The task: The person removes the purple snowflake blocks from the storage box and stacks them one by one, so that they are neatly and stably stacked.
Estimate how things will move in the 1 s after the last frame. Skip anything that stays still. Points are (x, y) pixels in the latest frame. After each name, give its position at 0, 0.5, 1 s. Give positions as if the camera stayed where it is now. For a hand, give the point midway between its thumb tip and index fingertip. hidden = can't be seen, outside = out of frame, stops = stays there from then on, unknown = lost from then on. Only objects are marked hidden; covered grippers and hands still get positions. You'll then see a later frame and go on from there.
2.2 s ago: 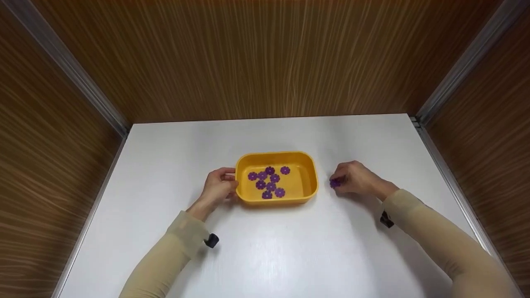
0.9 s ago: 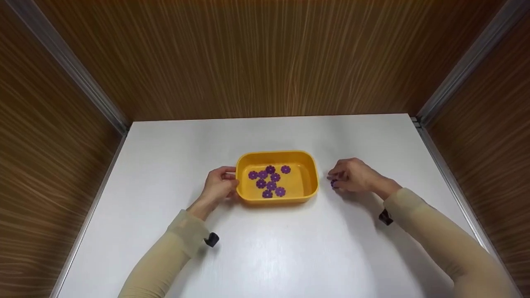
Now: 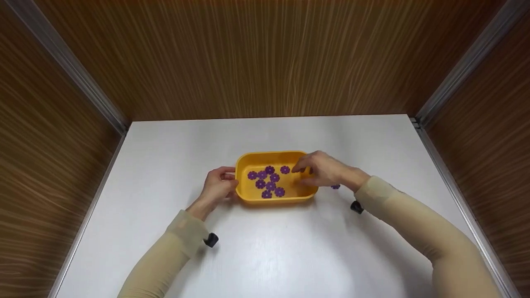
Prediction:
right hand: (300, 176) (284, 188) (281, 191)

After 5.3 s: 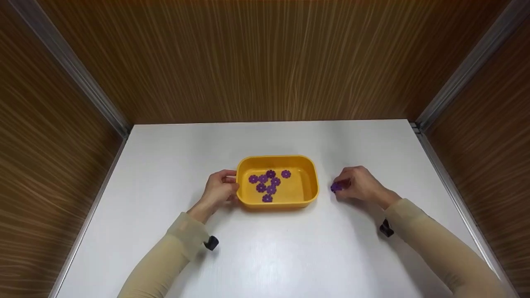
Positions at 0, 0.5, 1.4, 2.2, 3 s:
right hand: (339, 187) (338, 189) (337, 187) (303, 179) (275, 194)

